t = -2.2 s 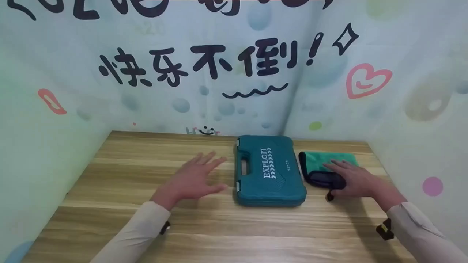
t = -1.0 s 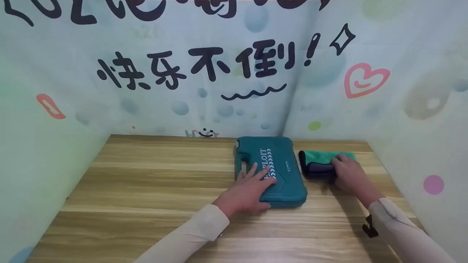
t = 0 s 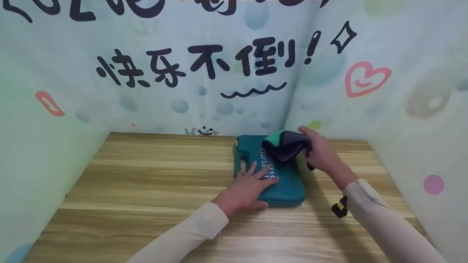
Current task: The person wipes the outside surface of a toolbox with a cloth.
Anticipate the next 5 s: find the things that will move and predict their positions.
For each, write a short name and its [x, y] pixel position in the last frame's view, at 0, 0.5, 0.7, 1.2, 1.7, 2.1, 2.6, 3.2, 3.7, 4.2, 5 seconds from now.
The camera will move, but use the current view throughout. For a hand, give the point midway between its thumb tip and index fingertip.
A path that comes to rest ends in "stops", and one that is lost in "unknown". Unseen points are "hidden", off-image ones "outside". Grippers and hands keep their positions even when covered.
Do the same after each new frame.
green and dark gray cloth: [288, 147] [279, 150] [277, 147] [275, 145] [274, 144] [274, 144] [275, 144] [274, 144] [259, 144] [252, 145] [253, 146]
right hand: [302, 134] [282, 144] [279, 141] [277, 139] [279, 139] [277, 139] [277, 139] [273, 139] [258, 140] [250, 140] [249, 142]

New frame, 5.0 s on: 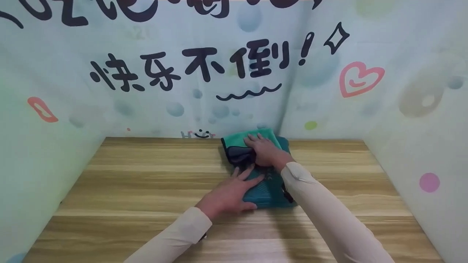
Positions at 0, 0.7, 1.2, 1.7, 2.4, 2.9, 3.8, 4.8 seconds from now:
green and dark gray cloth: [250, 148] [250, 147] [250, 147] [250, 151] [252, 153] [256, 160] [260, 175] [266, 157]
right hand: [246, 144] [247, 142] [247, 142] [249, 148] [252, 155] [259, 163] [265, 178] [272, 154]

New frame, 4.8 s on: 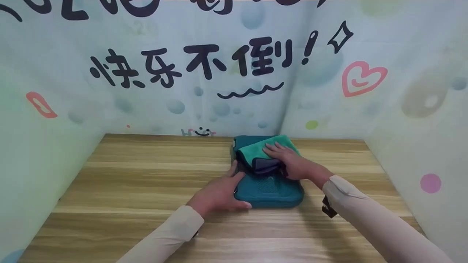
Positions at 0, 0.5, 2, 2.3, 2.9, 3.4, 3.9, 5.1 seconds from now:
green and dark gray cloth: [267, 156] [268, 149] [269, 150] [270, 152] [270, 159] [272, 170] [272, 175] [260, 191]
right hand: [273, 153] [273, 147] [272, 148] [274, 150] [274, 157] [276, 169] [272, 178] [262, 193]

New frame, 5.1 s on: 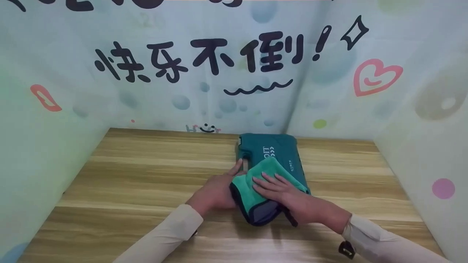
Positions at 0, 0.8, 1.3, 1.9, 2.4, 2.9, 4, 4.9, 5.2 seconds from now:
green and dark gray cloth: [266, 191] [285, 188] [285, 174] [283, 147] [284, 139] [290, 137] [297, 152] [302, 177] [306, 184]
left hand: [251, 179] [251, 181] [250, 182] [250, 182] [252, 175] [281, 179] stops
right hand: [268, 193] [288, 186] [292, 173] [289, 145] [290, 136] [293, 136] [298, 154] [306, 181] [308, 191]

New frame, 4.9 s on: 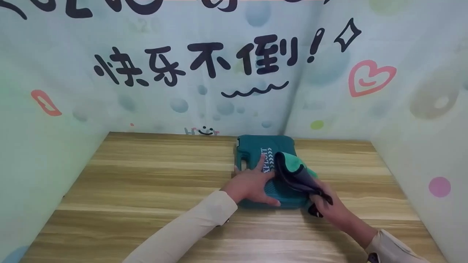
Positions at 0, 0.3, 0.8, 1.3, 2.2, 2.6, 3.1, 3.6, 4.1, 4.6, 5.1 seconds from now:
green and dark gray cloth: [300, 178] [303, 184] [304, 184] [300, 165] [295, 143] [294, 136] [288, 138] [283, 139] [281, 140] [277, 142] [276, 141]
right hand: [304, 181] [305, 191] [309, 193] [305, 176] [296, 148] [295, 142] [291, 136] [291, 133] [288, 138] stops

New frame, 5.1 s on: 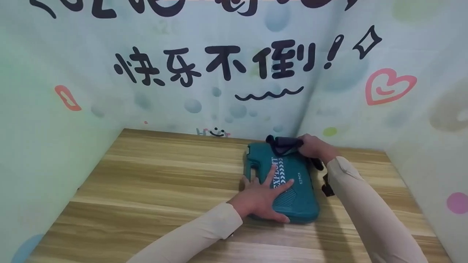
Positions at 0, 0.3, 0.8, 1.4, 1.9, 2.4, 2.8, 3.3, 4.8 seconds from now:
green and dark gray cloth: [287, 146] [285, 146] [268, 146] [249, 147] [249, 146] [248, 147] [250, 146] [270, 143] [261, 144]
right hand: [297, 144] [296, 143] [277, 141] [259, 142] [258, 140] [259, 139] [261, 139] [278, 143] [272, 142]

